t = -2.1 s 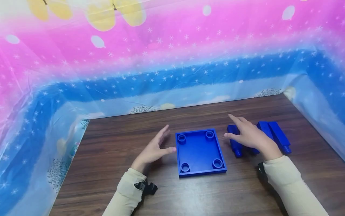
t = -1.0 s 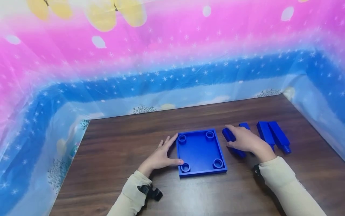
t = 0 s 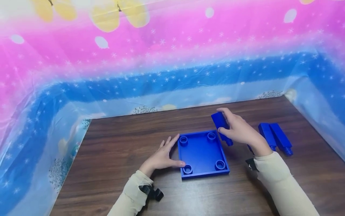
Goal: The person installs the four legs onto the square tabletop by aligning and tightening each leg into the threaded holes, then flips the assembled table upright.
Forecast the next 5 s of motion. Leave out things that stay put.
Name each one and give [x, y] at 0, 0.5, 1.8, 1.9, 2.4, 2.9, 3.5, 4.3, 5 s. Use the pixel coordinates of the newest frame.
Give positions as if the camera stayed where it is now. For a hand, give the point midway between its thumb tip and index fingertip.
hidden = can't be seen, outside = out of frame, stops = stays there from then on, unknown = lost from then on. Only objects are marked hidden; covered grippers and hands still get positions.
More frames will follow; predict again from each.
blue square table leg: [222, 128] [206, 124] [192, 122] [192, 122] [189, 126] [186, 126] [185, 127] [185, 129] [184, 130]
right hand: [212, 118] [196, 114] [184, 114] [184, 114] [183, 119] [180, 120] [174, 122] stops

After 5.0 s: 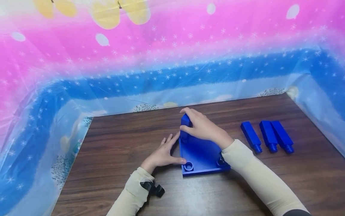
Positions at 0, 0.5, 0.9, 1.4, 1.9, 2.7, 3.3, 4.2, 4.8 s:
right hand: [177, 120] [180, 122] [180, 120] [179, 120] [179, 120] [182, 117] stops

